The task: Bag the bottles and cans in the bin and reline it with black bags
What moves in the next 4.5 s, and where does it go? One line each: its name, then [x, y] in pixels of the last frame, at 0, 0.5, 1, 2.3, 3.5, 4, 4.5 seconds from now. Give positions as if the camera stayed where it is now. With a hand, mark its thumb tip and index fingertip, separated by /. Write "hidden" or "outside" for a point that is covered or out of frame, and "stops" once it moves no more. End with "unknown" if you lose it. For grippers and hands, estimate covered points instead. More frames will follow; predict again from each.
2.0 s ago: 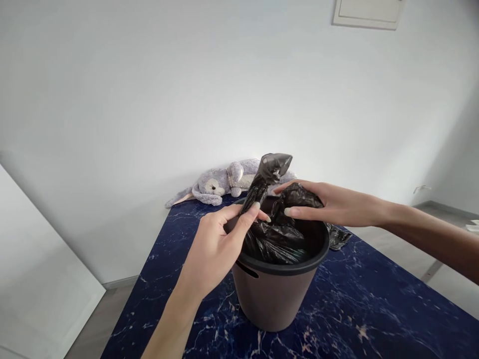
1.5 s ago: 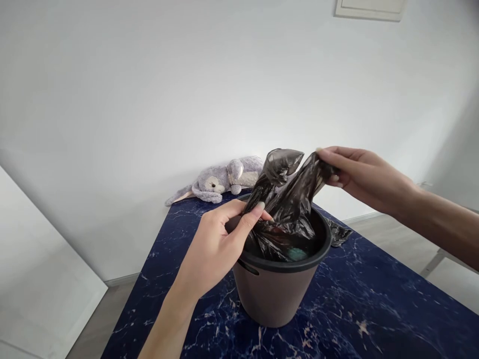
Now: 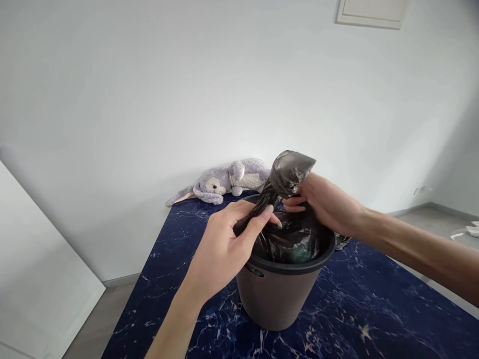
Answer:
black bag filled with bottles and cans: [288, 232] [290, 239] [294, 242] [287, 241] [284, 243] [280, 243] [277, 240]
left hand: [272, 207]/[280, 224] [274, 219]/[281, 236] [268, 224]/[282, 226] [271, 204]/[278, 208] [261, 200]/[262, 211] [267, 203]/[272, 206] [258, 195]/[259, 202]

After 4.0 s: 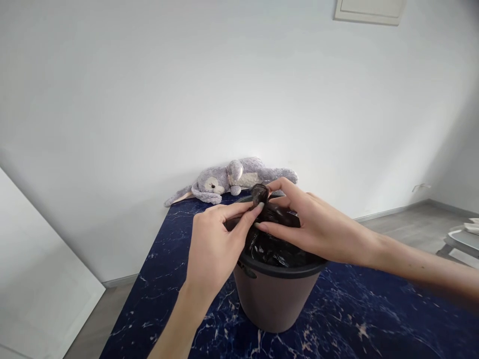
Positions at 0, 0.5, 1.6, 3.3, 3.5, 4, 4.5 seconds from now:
mauve plastic waste bin with dark rim: [276, 272] [276, 272] [276, 272] [274, 265] [273, 265] [256, 243] [247, 241]
black bag filled with bottles and cans: [275, 244] [271, 240] [274, 238] [406, 209] [408, 225] [388, 230] [378, 261]
left hand: [262, 204]/[267, 207] [253, 196]/[255, 202] [241, 201]/[234, 202] [233, 224]/[239, 193] [234, 224]/[242, 195] [224, 217]/[233, 192] [216, 217]/[224, 191]
right hand: [259, 220]/[261, 200] [273, 231]/[268, 200] [296, 222]/[292, 208] [426, 170]/[420, 172] [417, 185]/[419, 191] [395, 210]/[397, 210] [365, 254]/[359, 253]

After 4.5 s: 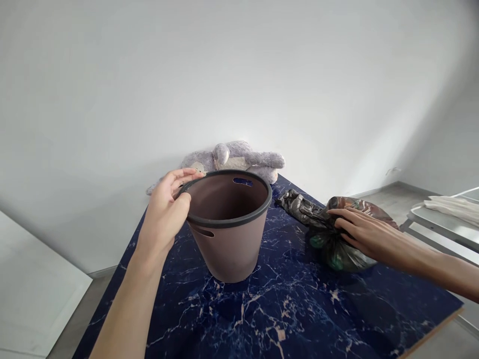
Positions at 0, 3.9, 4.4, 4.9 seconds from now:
mauve plastic waste bin with dark rim: [228, 225] [213, 231] stops
empty black bin liner: [298, 206] hidden hidden [284, 296]

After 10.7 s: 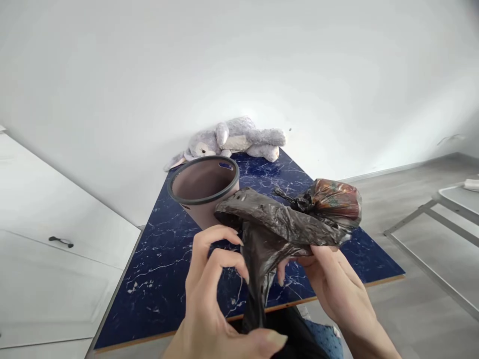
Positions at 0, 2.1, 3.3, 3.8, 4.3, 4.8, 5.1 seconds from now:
empty black bin liner: [273, 234] hidden hidden [40, 212] [134, 202] [124, 187] [169, 187]

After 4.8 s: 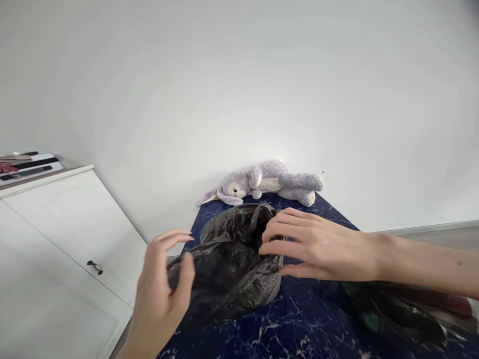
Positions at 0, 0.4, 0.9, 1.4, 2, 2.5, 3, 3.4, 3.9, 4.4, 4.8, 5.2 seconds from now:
mauve plastic waste bin with dark rim: [239, 261] [239, 261] [239, 261] [239, 261] [256, 253] [260, 250] [261, 254] [312, 225] [327, 214] stops
empty black bin liner: [232, 264] [254, 255] [258, 250] [258, 249] [258, 247] [259, 248] [261, 251] [315, 218] [329, 206] stops
left hand: [190, 254]/[188, 236] [217, 235]/[214, 238] [202, 207]/[207, 211] unknown
right hand: [276, 267]/[262, 254] [297, 280]/[304, 286] [267, 206]/[271, 208] [277, 191]/[274, 191] [283, 275]/[284, 212] [291, 266]/[264, 227] [276, 260]/[277, 253] [324, 224]/[326, 221] [342, 223]/[360, 194] [381, 266]/[378, 233] [338, 352]/[325, 344] [333, 346]/[324, 341]

